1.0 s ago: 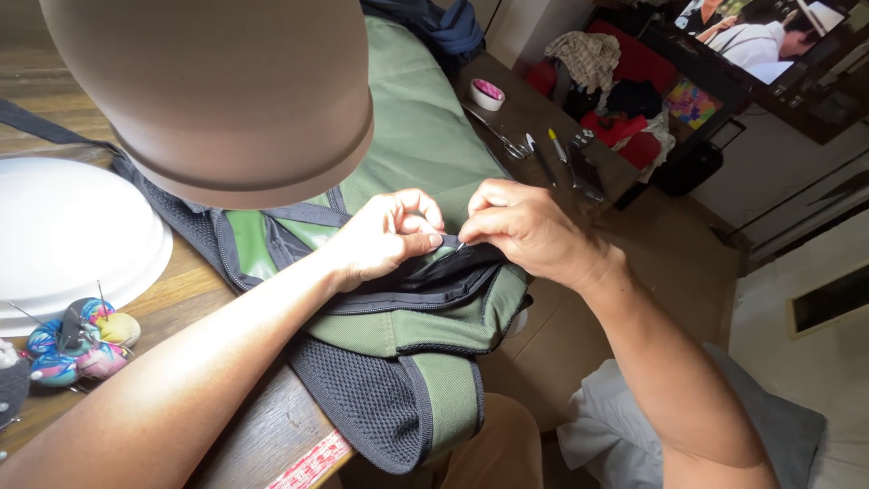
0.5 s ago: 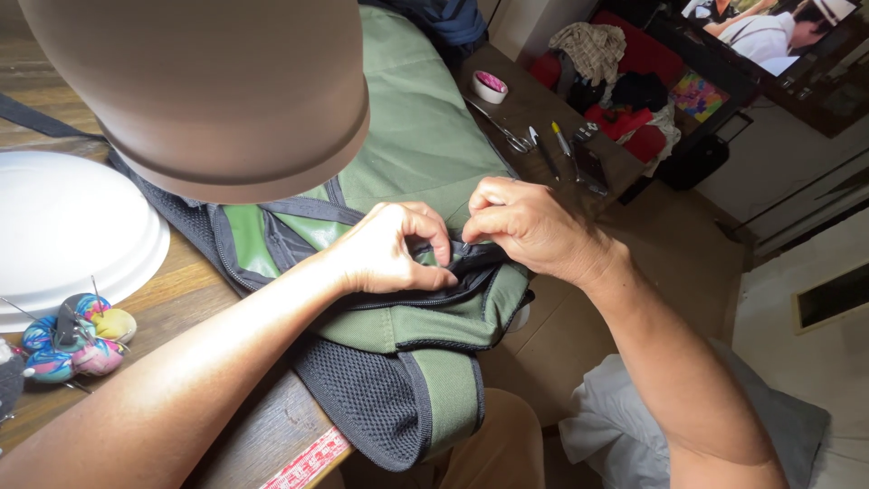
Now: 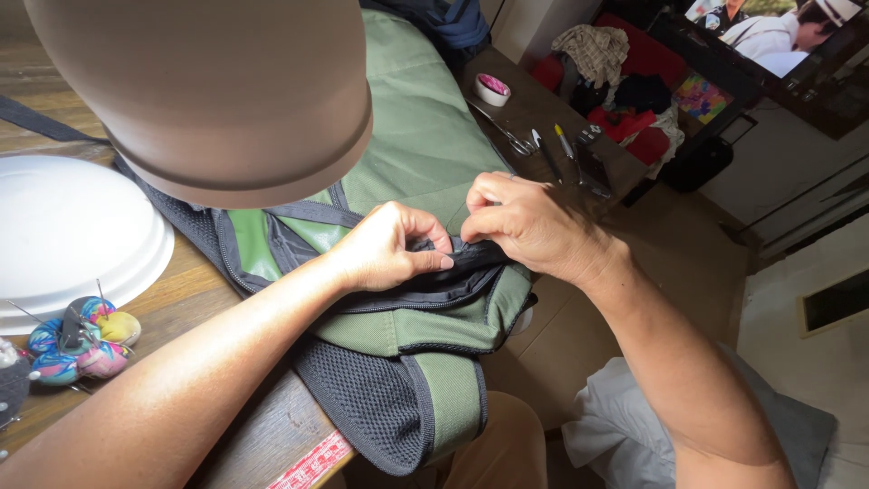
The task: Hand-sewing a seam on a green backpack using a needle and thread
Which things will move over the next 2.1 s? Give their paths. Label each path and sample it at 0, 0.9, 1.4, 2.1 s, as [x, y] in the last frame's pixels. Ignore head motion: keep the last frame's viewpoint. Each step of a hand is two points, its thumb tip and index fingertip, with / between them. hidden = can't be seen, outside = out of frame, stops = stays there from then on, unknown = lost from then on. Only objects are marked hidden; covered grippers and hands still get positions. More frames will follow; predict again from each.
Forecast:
right hand: [465, 224]/[476, 241] [458, 239]/[468, 246] [459, 240]/[453, 224] [462, 260]/[475, 238]

